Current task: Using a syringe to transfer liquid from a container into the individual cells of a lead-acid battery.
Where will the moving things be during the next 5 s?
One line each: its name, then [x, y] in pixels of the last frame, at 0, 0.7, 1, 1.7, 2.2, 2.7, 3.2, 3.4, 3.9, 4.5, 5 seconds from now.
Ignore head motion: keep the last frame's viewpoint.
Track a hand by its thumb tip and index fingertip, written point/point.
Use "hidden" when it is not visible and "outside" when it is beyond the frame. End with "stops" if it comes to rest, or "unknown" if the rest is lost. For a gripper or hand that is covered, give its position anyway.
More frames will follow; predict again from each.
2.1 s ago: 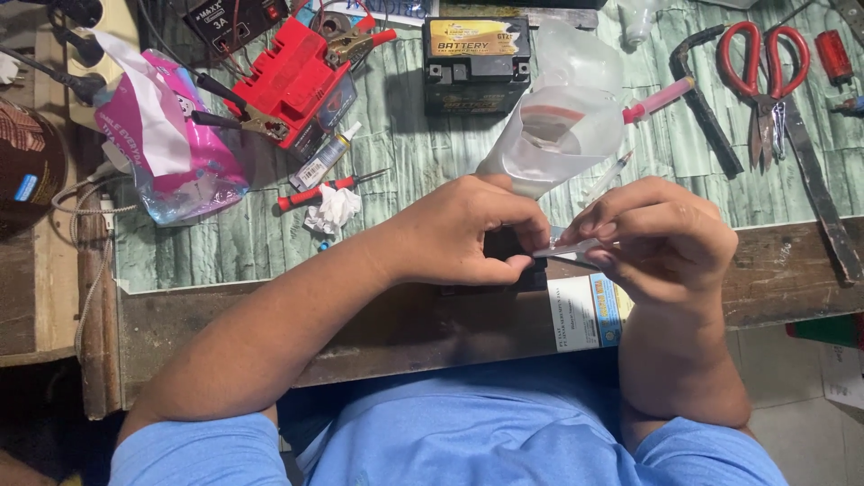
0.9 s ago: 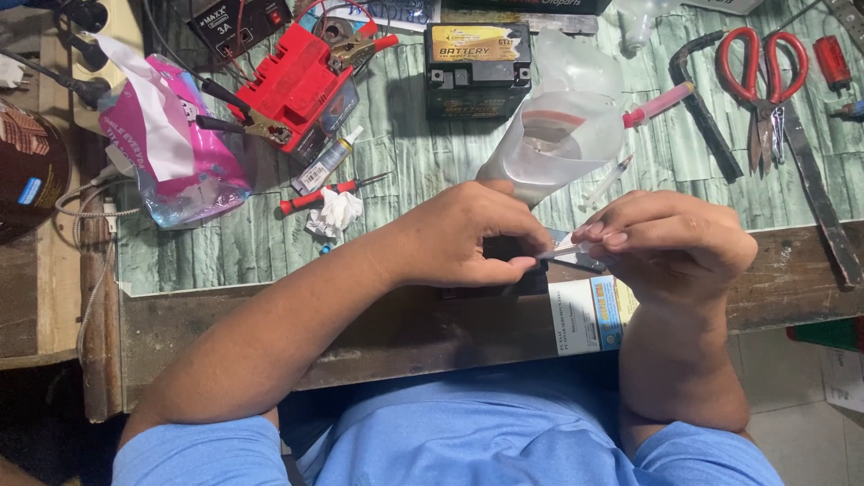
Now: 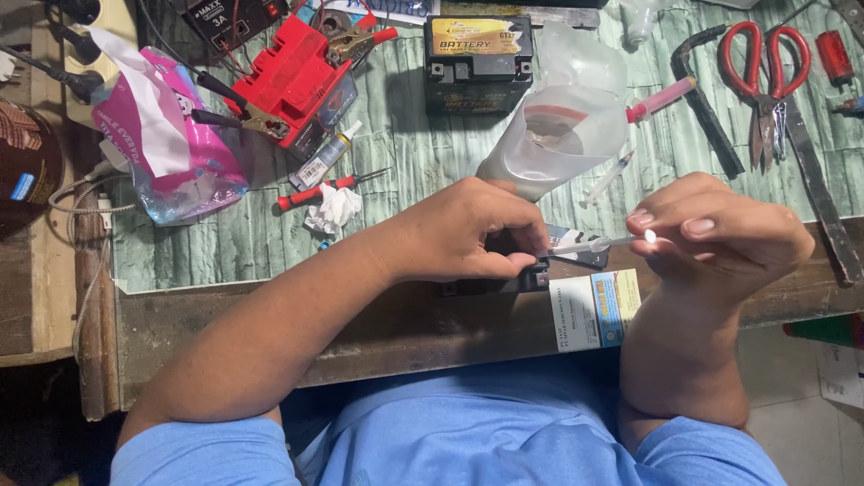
thin clear syringe with white plunger: [597, 244] [612, 243] [621, 241] [626, 240] stops
left hand: [532, 263]/[538, 257] [530, 264]/[539, 256] [531, 265]/[538, 256] [527, 264]/[530, 224] [527, 263]/[530, 228] [531, 262]/[547, 243] [529, 266]/[544, 256] stops
right hand: [628, 241]/[686, 229] [678, 221]/[744, 225] [698, 225]/[766, 226] [725, 221]/[777, 228] [718, 223]/[779, 225] [719, 224]/[775, 221] [715, 225]/[779, 227] [718, 228]/[781, 225] [718, 229]/[781, 225] stops

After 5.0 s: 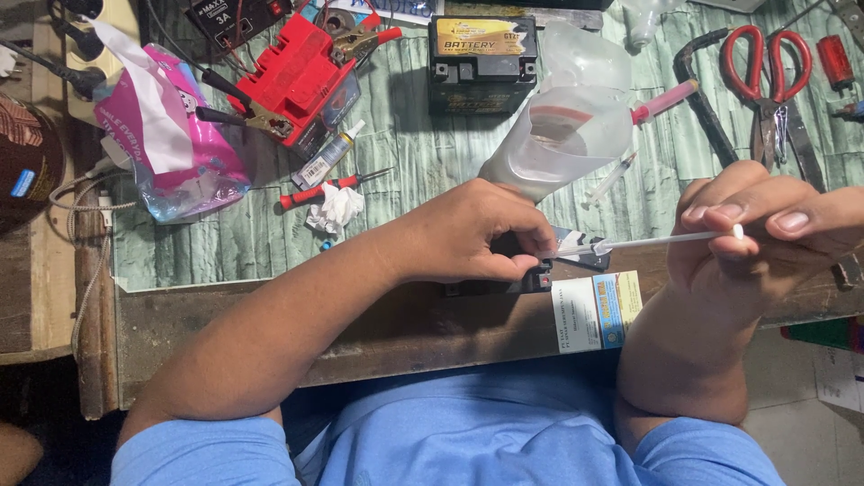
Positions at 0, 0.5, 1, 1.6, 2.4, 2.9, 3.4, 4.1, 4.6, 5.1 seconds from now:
thin clear syringe with white plunger: [635, 243] [635, 243] [635, 243] [635, 244] [629, 240] [625, 241] [625, 236] [635, 236] [702, 233] [780, 110]
left hand: [534, 266]/[546, 256] [535, 266]/[547, 256] [535, 266]/[546, 256] [535, 265]/[547, 257] [532, 264]/[549, 255] [529, 267]/[547, 253] [525, 264]/[544, 255] [533, 281]/[535, 228] [539, 278]/[491, 237] [545, 270]/[485, 240]
right hand: [723, 238]/[781, 225] [727, 237]/[779, 228] [724, 239]/[778, 230] [725, 243]/[777, 230] [640, 262]/[713, 195] [568, 269]/[682, 199] [585, 258]/[590, 229] [593, 241]/[742, 202] [658, 230]/[790, 220] outside

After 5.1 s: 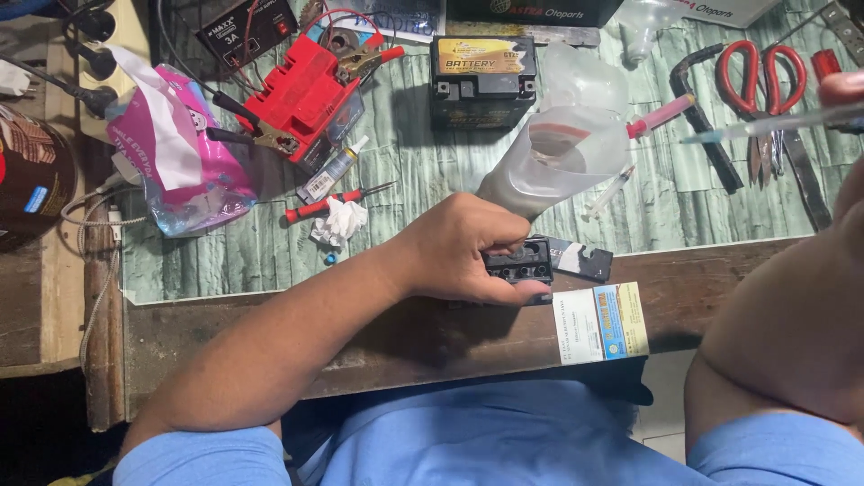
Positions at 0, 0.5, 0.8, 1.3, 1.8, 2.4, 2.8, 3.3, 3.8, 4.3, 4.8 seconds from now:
thin clear syringe with white plunger: [776, 124] [705, 85] [677, 102] [676, 107] [782, 205] [649, 239] [634, 228] [622, 234] [620, 238] [636, 223] [594, 244]
left hand: [546, 283]/[486, 253] [542, 285]/[485, 255] [544, 283]/[483, 255] [544, 280]/[484, 256] [540, 263]/[486, 256] [536, 251]/[486, 253] [536, 251]/[487, 254] [538, 253]/[487, 252] [538, 256]/[486, 255] [528, 249]/[483, 251] [526, 244]/[483, 252]
right hand: outside [711, 68]/[725, 63] [707, 69]/[779, 46] [726, 71]/[778, 55] outside/[855, 186] [664, 235]/[701, 202] [657, 221]/[698, 185] [640, 229]/[679, 198] [648, 235]/[675, 193] [661, 211]/[707, 185] [600, 244]/[645, 215]

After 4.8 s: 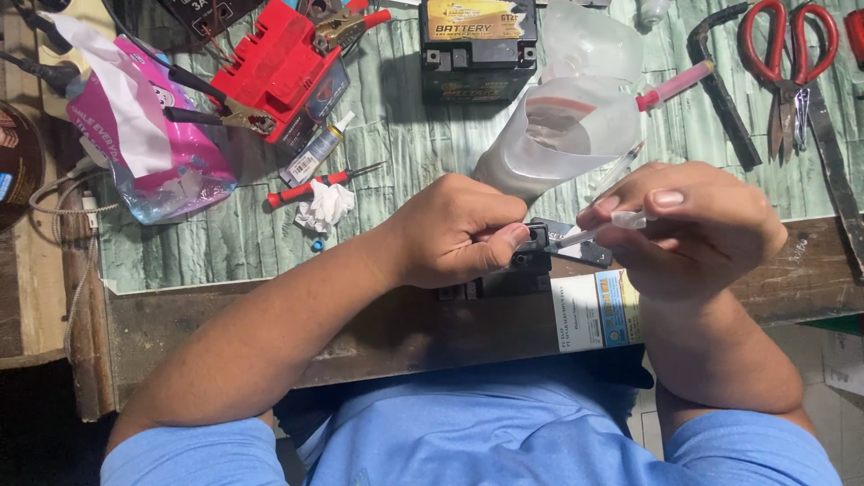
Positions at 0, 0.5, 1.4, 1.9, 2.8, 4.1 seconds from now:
thin clear syringe with white plunger: [594, 232] [565, 242] [541, 262] [537, 260] [524, 259] [508, 247]
left hand: [521, 232]/[474, 239] [522, 229]/[478, 239] [536, 274]/[525, 260] [524, 264]/[520, 259] [512, 270]/[513, 267] [514, 259]/[483, 242]
right hand: [601, 231]/[653, 200] [551, 255]/[608, 223] [524, 274]/[538, 247] [530, 271]/[539, 249] [514, 264]/[516, 253] [515, 257]/[523, 256]

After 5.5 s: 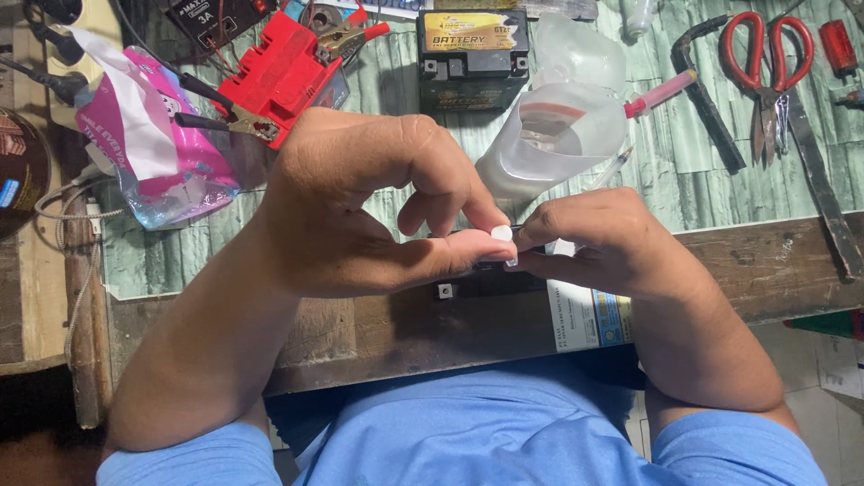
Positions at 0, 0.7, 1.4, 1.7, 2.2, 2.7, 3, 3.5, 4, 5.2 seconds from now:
thin clear syringe with white plunger: [504, 240] [505, 240] [505, 241] [505, 241] [505, 240] [505, 243] [506, 242] [512, 241] [531, 240] [753, 61]
left hand: [511, 248]/[451, 228] [515, 247]/[456, 227] [514, 251]/[461, 228] [514, 249]/[456, 229] [515, 247]/[456, 227] [515, 251]/[458, 227] [515, 256]/[474, 226] [517, 254]/[451, 238] [532, 264]/[450, 241] [539, 243]/[479, 246]
right hand: [512, 259]/[518, 254] [513, 256]/[524, 256] [513, 259]/[524, 256] [512, 259]/[523, 256] [514, 259]/[524, 256] [512, 261]/[523, 258] [512, 262]/[523, 257] [514, 255]/[528, 253] [524, 274]/[557, 206] [820, 45]/[809, 39]

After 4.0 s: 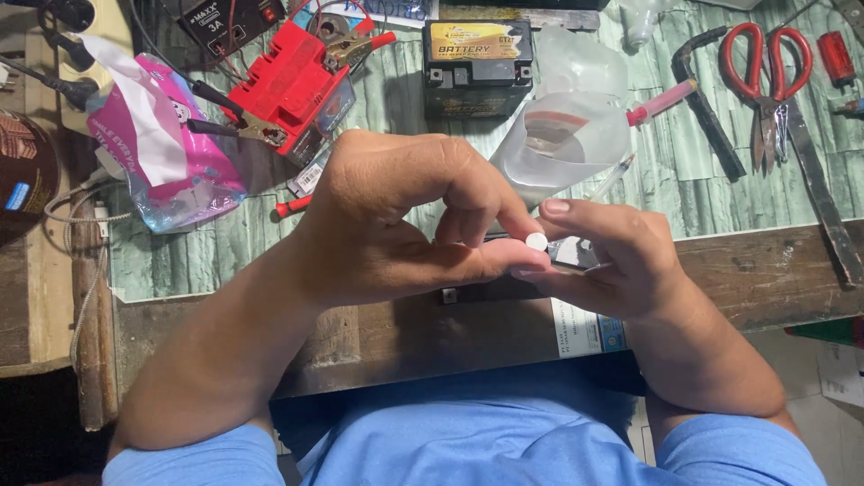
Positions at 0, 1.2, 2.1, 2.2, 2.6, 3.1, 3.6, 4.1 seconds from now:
thin clear syringe with white plunger: [537, 244] [754, 71] [747, 111] [733, 109] [729, 110] [717, 109] [687, 113] [696, 107]
left hand: [540, 268]/[460, 244] [544, 248]/[485, 251] stops
right hand: [528, 279]/[562, 211] [819, 56]/[809, 50] [788, 102]/[806, 91] [764, 97]/[772, 79] [734, 101]/[737, 98] [744, 87]/[857, 44] [746, 93]/[795, 72] [745, 98]/[800, 75]

